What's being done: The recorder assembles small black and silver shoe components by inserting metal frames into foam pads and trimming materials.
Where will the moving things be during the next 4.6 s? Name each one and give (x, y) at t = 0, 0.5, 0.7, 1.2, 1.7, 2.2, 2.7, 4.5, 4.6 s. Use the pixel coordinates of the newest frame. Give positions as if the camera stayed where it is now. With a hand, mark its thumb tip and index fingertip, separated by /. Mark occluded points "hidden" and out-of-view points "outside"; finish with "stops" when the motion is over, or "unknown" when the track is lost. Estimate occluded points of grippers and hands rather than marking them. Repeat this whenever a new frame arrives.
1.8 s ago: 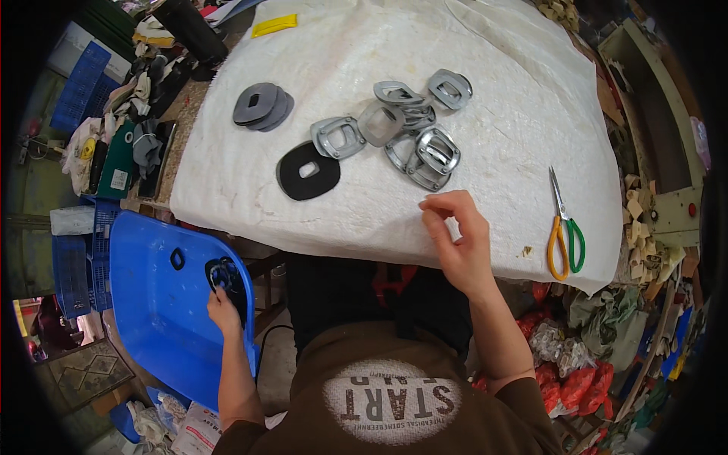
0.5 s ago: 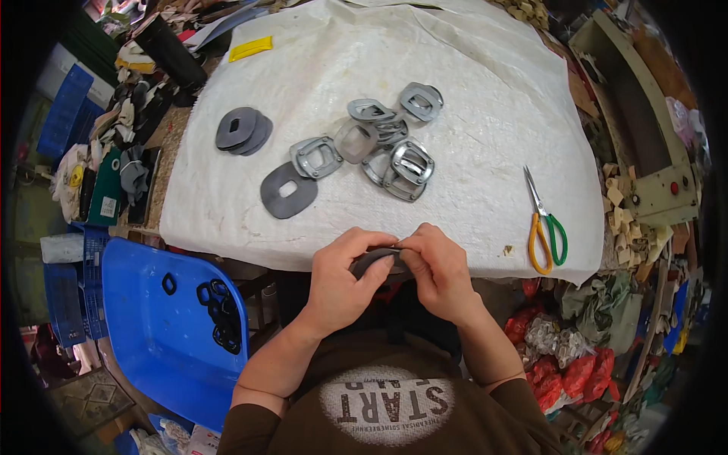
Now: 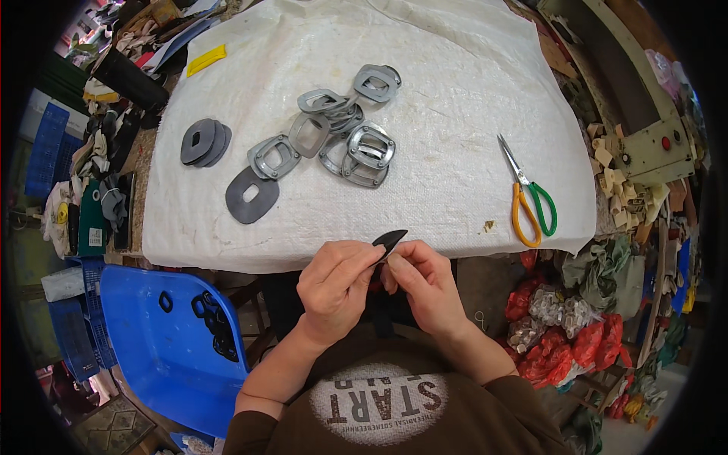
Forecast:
black foam pad: (387, 243) (404, 243) (388, 249) (388, 238) (375, 228) (371, 233) (371, 234) (377, 237) (384, 241)
left hand: (372, 260)/(376, 249) (382, 267)/(387, 252) (365, 245)/(370, 242) (374, 239)/(376, 236) (370, 247)/(376, 243) (377, 248)/(381, 245) (375, 248)/(381, 246) stops
right hand: (391, 262)/(384, 261) (397, 273)/(396, 273) (457, 282)/(454, 280) (496, 281)/(498, 278) (385, 249)/(391, 235) (390, 250)/(391, 234) (391, 252)/(391, 236) (396, 254)/(392, 241) (405, 245)/(400, 234)

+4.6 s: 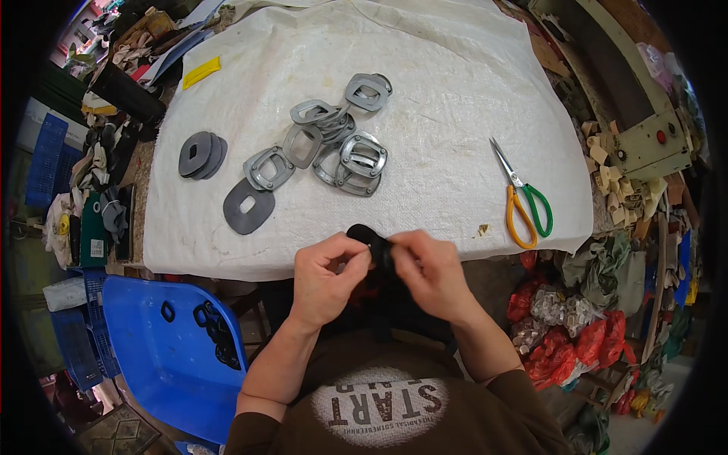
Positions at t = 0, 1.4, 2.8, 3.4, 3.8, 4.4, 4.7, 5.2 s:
black foam pad: (378, 248) (380, 229) stops
black foam pad: (363, 239) (305, 218) stops
silver metal frame: hidden hidden (436, 187) (436, 205) (396, 226) (378, 227) (377, 227) (383, 226)
left hand: (365, 254)/(367, 256) (328, 251)/(338, 234) (341, 210)/(353, 187) (343, 253)/(354, 237) (350, 259)/(360, 243) (345, 264)/(353, 249) unknown
right hand: (398, 251)/(394, 241) (398, 254)/(401, 233) (445, 207)/(458, 159) (439, 231)/(449, 183) (404, 257)/(412, 206) (389, 255)/(392, 212) (389, 256)/(392, 212) (392, 254)/(401, 210)

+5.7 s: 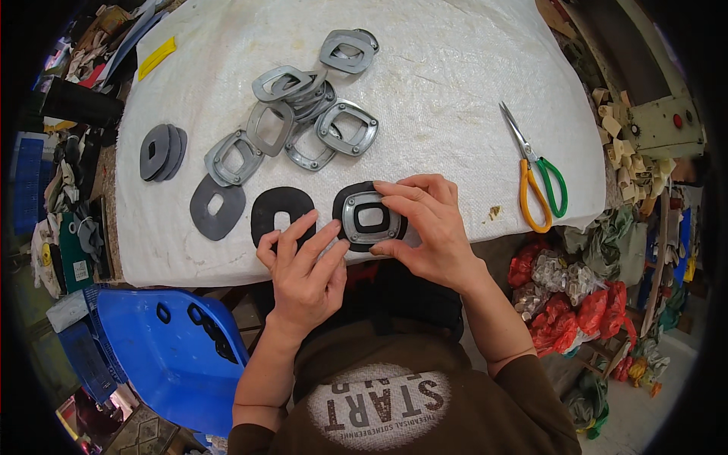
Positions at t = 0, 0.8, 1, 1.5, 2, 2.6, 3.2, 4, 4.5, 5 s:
black foam pad: (367, 216) (367, 216) (367, 216) (367, 216) (370, 215) (369, 231) (380, 215) stops
silver metal frame: (371, 217) (370, 217) (370, 216) (371, 216) (374, 216) (372, 234) (381, 214) stops
left hand: (334, 259)/(342, 245) (335, 259)/(343, 242) (334, 257)/(349, 235) (335, 258)/(351, 237) (337, 263)/(354, 239) (333, 257)/(326, 211) (343, 261)/(352, 240) stops
right hand: (385, 249)/(388, 203) (387, 247)/(386, 201) (388, 248)/(387, 201) (390, 244)/(385, 198) (391, 244)/(394, 204) (390, 267)/(403, 231) (395, 242)/(402, 206) (396, 243)/(404, 204) unknown

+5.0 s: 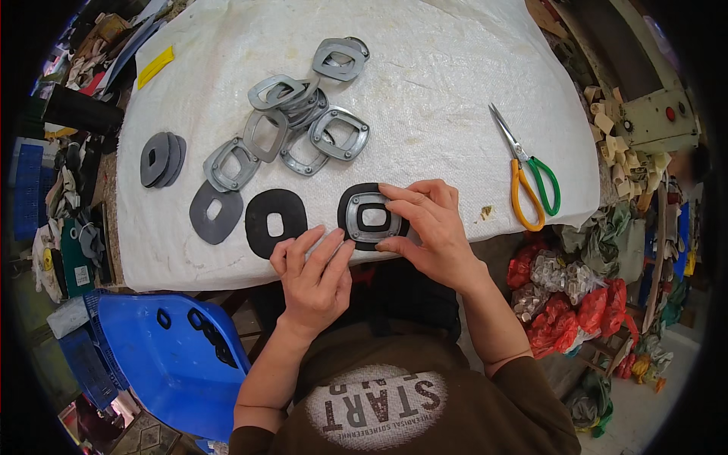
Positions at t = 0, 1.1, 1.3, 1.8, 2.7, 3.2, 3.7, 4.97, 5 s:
black foam pad: (372, 216) (373, 217) (373, 216) (375, 241) (370, 267) (369, 285) (388, 295) (381, 287) (383, 286)
silver metal frame: (373, 217) (375, 218) (374, 218) (376, 244) (370, 273) (370, 289) (388, 299) (383, 290) (386, 290)
left hand: (338, 266)/(347, 246) (342, 269)/(358, 252) (342, 269)/(357, 252) (356, 258)/(350, 236) (353, 279)/(348, 281) (352, 289)/(349, 286) (368, 301)/(366, 296) (364, 296)/(358, 298) (367, 297)/(361, 299)
right hand: (389, 245)/(392, 206) (392, 245)/(390, 201) (392, 245)/(392, 207) (396, 276)/(404, 236) (398, 260)/(393, 228) (407, 269)/(383, 231) (442, 239)/(382, 245) (395, 291)/(409, 243) (396, 289)/(409, 242)

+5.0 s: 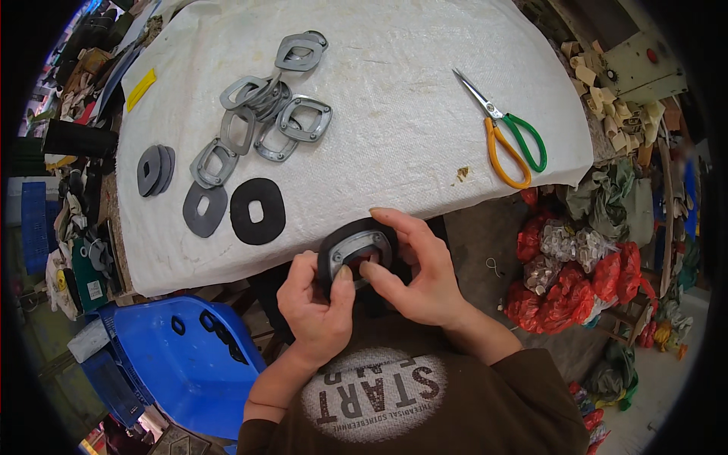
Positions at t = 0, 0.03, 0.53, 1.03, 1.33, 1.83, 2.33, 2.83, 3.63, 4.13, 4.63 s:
black foam pad: (357, 257) (360, 257) (370, 259) (377, 257) (382, 259) (362, 251) (345, 243) (334, 239) (343, 239) (336, 243) (366, 253)
silver metal frame: (359, 260) (362, 260) (371, 263) (378, 261) (383, 261) (363, 255) (347, 246) (336, 243) (345, 243) (338, 247) (368, 256)
yellow and green scissors: (500, 126) (500, 126) (500, 126) (500, 126) (500, 126) (500, 126) (504, 127) (411, 284) (410, 281) (484, 118) (482, 119)
left hand: (341, 267)/(336, 270) (344, 269)/(339, 271) (354, 272)/(350, 261) (361, 267)/(360, 255) (368, 267)/(366, 252) (345, 257)/(348, 252) (328, 251)/(330, 252) (319, 255)/(315, 250) (324, 253)/(323, 247) (318, 250)/(322, 244) (350, 260)/(350, 252)
right hand: (373, 261)/(379, 209) (374, 258)/(379, 209) (383, 255)/(394, 206) (379, 259)/(382, 208) (383, 258)/(385, 219) (415, 234)/(420, 194) (508, 168)/(521, 127) (410, 314)/(405, 262) (410, 314)/(407, 262) (492, 154)/(501, 120) (371, 252)/(364, 206)

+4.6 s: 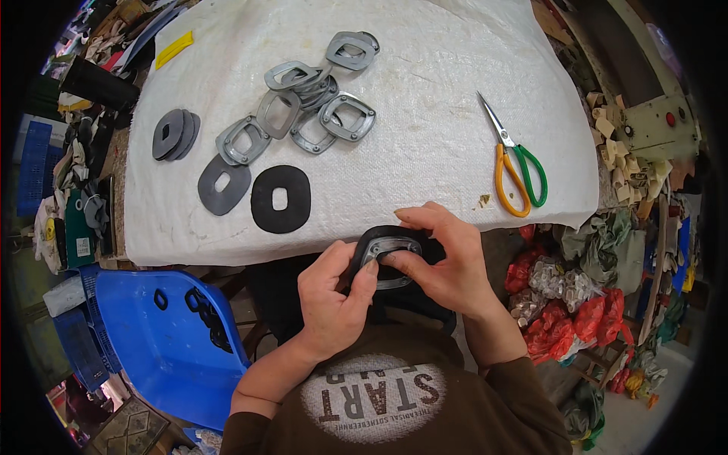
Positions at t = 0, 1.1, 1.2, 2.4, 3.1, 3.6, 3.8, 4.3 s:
black foam pad: (389, 259) (401, 258) (400, 259) (402, 254) (402, 250) (399, 242) (397, 242) (389, 242)
silver metal frame: (390, 263) (401, 262) (400, 262) (403, 256) (403, 252) (400, 245) (398, 244) (389, 244)
left hand: (372, 264)/(372, 256) (383, 263)/(393, 257) (382, 262)/(393, 256) (362, 260)/(386, 252) (372, 257)/(387, 256) (369, 250)/(382, 249) (368, 250)/(381, 244) (365, 249)/(374, 238)
right hand: (393, 259)/(398, 214) (415, 248)/(417, 213) (413, 248)/(416, 212) (415, 240)/(427, 192) (443, 246)/(432, 201) (455, 243)/(427, 197) (454, 236)/(425, 200) (418, 259)/(437, 222)

